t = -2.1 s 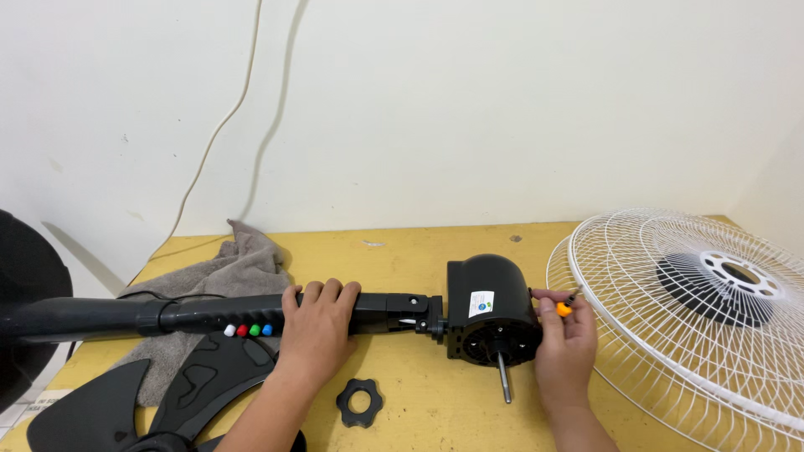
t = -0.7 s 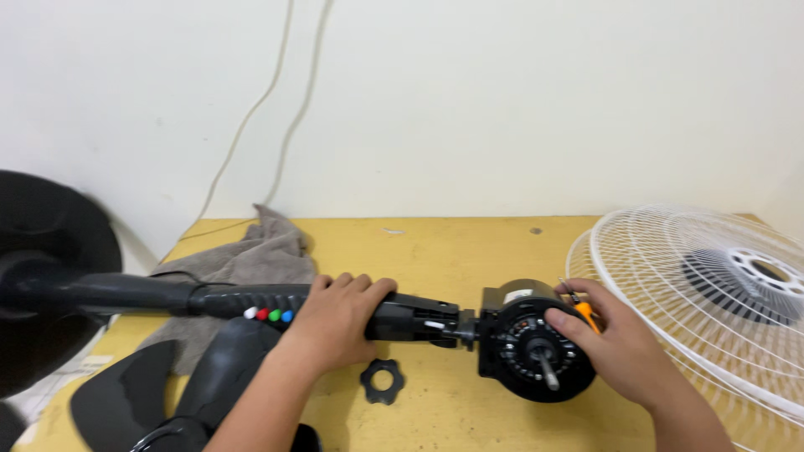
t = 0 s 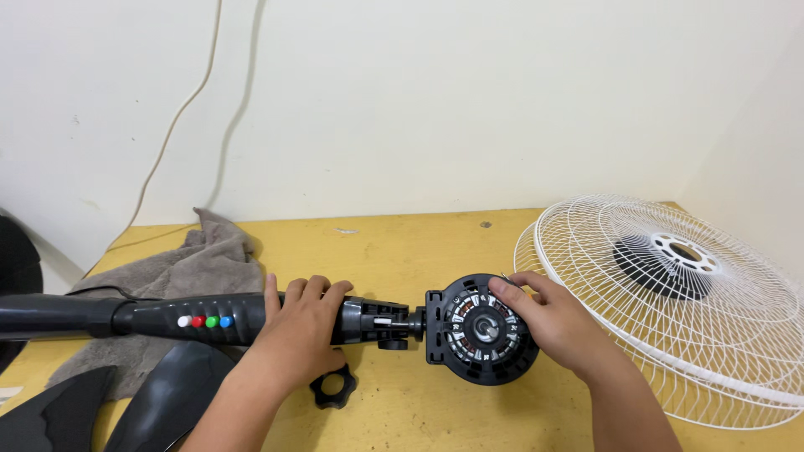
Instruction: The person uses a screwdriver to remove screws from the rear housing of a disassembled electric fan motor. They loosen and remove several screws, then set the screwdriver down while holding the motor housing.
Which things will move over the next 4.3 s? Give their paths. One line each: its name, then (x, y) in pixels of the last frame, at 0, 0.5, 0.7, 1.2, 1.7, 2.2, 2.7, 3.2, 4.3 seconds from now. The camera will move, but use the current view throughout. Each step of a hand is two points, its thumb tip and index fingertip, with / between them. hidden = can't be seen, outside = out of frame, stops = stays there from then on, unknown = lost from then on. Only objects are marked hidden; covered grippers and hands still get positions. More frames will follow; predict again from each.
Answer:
black fan motor with attached stand: (482, 329) (485, 328) (490, 324) (486, 302) (484, 299) (483, 300) stops
orange and black screwdriver: (531, 295) (528, 292) (537, 285) (551, 321) (546, 344) (530, 343) (525, 354) (521, 352) (528, 354)
left hand: (337, 364)/(344, 283) (490, 394)/(461, 280) (482, 372)/(467, 276) (478, 350)/(463, 264) (475, 345)/(461, 264) (474, 344)/(460, 264) (472, 345)/(456, 270) stops
right hand: (496, 282)/(508, 287) (502, 284)/(506, 286) (514, 275)/(514, 285) (541, 330)/(554, 306) (538, 347)/(540, 332) (519, 345)/(530, 330) (539, 354)/(528, 354) (534, 344)/(524, 352) (530, 364)/(544, 347)

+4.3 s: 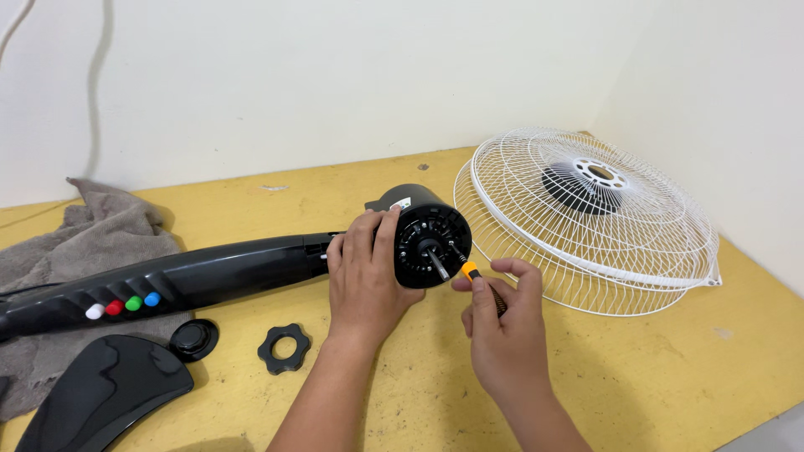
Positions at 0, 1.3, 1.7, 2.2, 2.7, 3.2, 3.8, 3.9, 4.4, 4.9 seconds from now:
black fan motor with attached stand: (425, 240) (439, 241) (434, 236) (434, 236) (437, 233) (458, 237) stops
orange and black screwdriver: (476, 277) (468, 180) (454, 179) (478, 168) (472, 169) (474, 165) (471, 163) (468, 165) (467, 160) (461, 163)
left hand: (416, 282)/(395, 210) (431, 306)/(392, 197) (434, 297)/(388, 193) (435, 298)/(387, 193) (458, 299)/(394, 194) (457, 199)/(452, 181) (456, 184)/(463, 159) (456, 183)/(466, 153) (472, 180)/(463, 159) (473, 180)/(460, 167)
right hand: (479, 286)/(490, 269) (461, 197)/(470, 147) (453, 179)/(447, 146) (481, 152)/(486, 122) (475, 165)/(467, 127) (478, 162)/(471, 128) (480, 163)/(472, 128) (476, 168)/(467, 132) (473, 161)/(466, 123) (476, 161)/(457, 128)

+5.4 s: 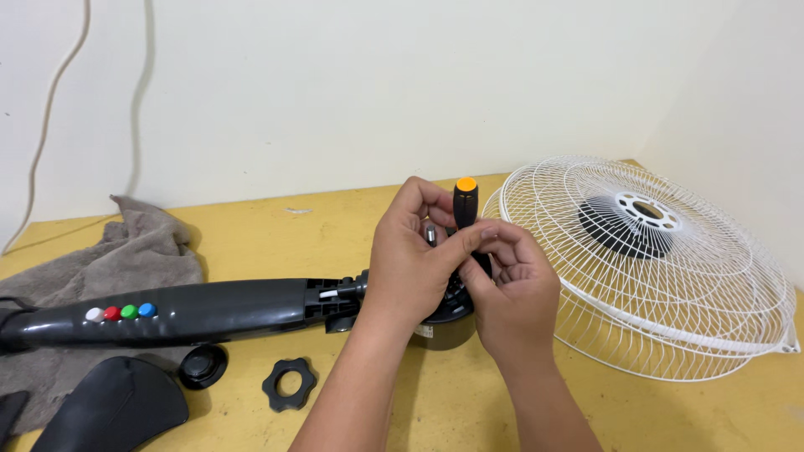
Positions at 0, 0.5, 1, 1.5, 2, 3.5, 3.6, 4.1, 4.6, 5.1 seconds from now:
black fan motor with attached stand: (450, 308) (449, 308) (446, 309) (463, 291) (459, 290) (463, 287) (464, 287) (463, 284) (462, 284) (457, 280)
left hand: (491, 226)/(459, 210) (465, 207)/(483, 163) (479, 207)/(455, 175) (483, 204)/(479, 172) (480, 200)/(472, 172) (482, 207)/(483, 164) (482, 209)/(480, 168) (462, 206)/(483, 169) (473, 204)/(480, 161) (458, 201)/(471, 158)
right hand: (463, 258)/(477, 228) (461, 253)/(460, 236) (448, 264)/(470, 217) (433, 280)/(477, 216) (443, 287)/(476, 225) (442, 290)/(490, 224) (443, 290)/(496, 222) (430, 310)/(514, 225) (424, 329)/(497, 227) (442, 324)/(479, 233)

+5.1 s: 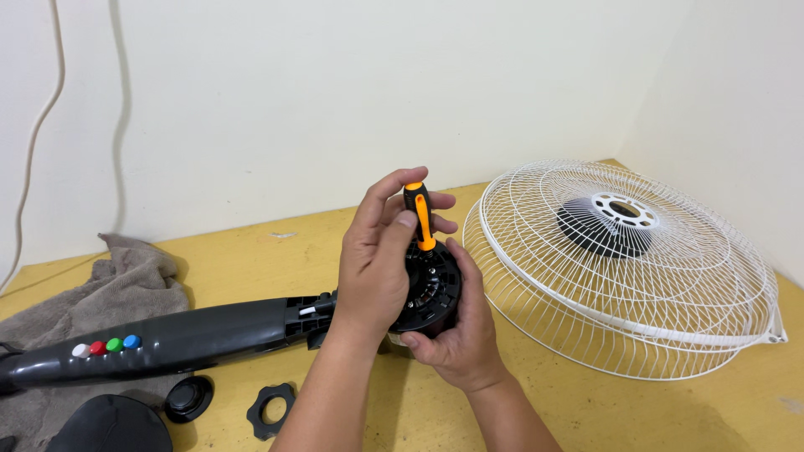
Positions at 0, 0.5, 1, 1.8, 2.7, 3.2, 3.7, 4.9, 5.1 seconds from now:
black fan motor with attached stand: (426, 293) (429, 300) (429, 303) (431, 304) (424, 307) (421, 308) (421, 305) (419, 310) (421, 313)
orange and black screwdriver: (421, 218) (422, 218) (415, 223) (417, 229) (425, 238) (421, 250) (412, 249) (418, 244) (417, 243)
left hand: (412, 216)/(422, 173) (434, 221)/(417, 187) (439, 220)/(399, 191) (414, 235)/(417, 195) (414, 237)/(436, 188) (431, 233)/(402, 233) (422, 257)/(434, 221) (440, 264)/(412, 241) (452, 241)/(417, 233)

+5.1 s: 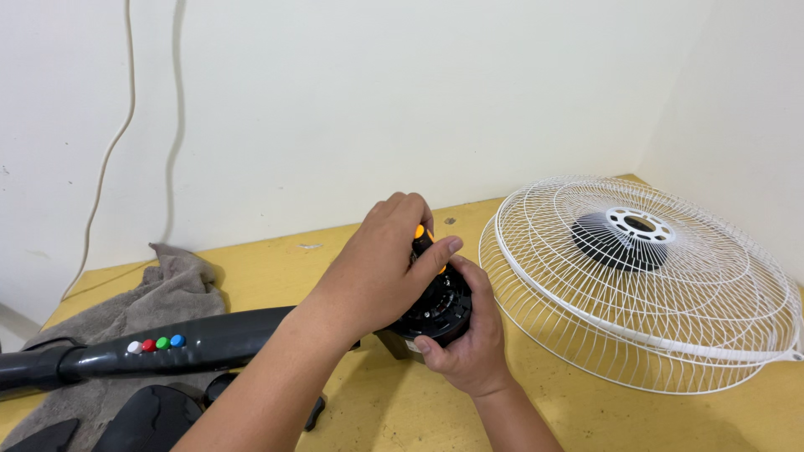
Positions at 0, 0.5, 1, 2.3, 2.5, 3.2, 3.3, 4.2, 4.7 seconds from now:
black fan motor with attached stand: (431, 311) (442, 304) (448, 319) (442, 316) (422, 290) (413, 296) (411, 295) (412, 301) (400, 300)
orange and black screwdriver: (425, 245) (427, 230) (385, 215) (455, 261) (351, 305) (346, 342) (345, 341) (346, 355) (345, 353)
left hand: (456, 243)/(426, 236) (469, 223)/(473, 210) (435, 292)/(433, 288) (462, 266)/(459, 255) (373, 285)/(365, 256) (373, 323)/(359, 278) (372, 322)/(359, 280) (382, 344)/(355, 294) (371, 345)/(350, 295)
right hand: (410, 340)/(456, 259) (407, 338)/(465, 256) (407, 337)/(476, 255) (413, 340)/(476, 250) (408, 336)/(466, 246) (410, 326)/(453, 252) (408, 326)/(451, 252) (415, 337)/(458, 255) (416, 313)/(451, 265)

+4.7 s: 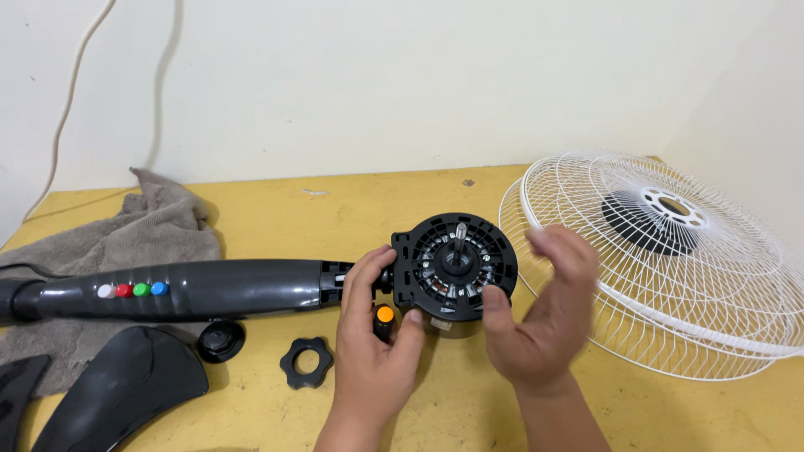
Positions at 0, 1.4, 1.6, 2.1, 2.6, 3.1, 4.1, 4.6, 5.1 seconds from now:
orange and black screwdriver: (383, 319) (558, 224) (562, 218) (537, 210) (518, 206) (494, 207) (475, 223) (475, 227) (480, 214)
left hand: (413, 313)/(390, 256) (482, 333)/(409, 260) (484, 324)/(412, 252) (481, 316)/(408, 246) (481, 317)/(406, 248) (477, 315)/(405, 248) stops
right hand: (478, 283)/(527, 234) (586, 214)/(604, 184) (571, 218)/(622, 190) (535, 221)/(581, 179) (519, 220)/(551, 171) (482, 212)/(504, 174) (483, 226)/(473, 199) (473, 223)/(468, 202) (495, 213)/(483, 182)

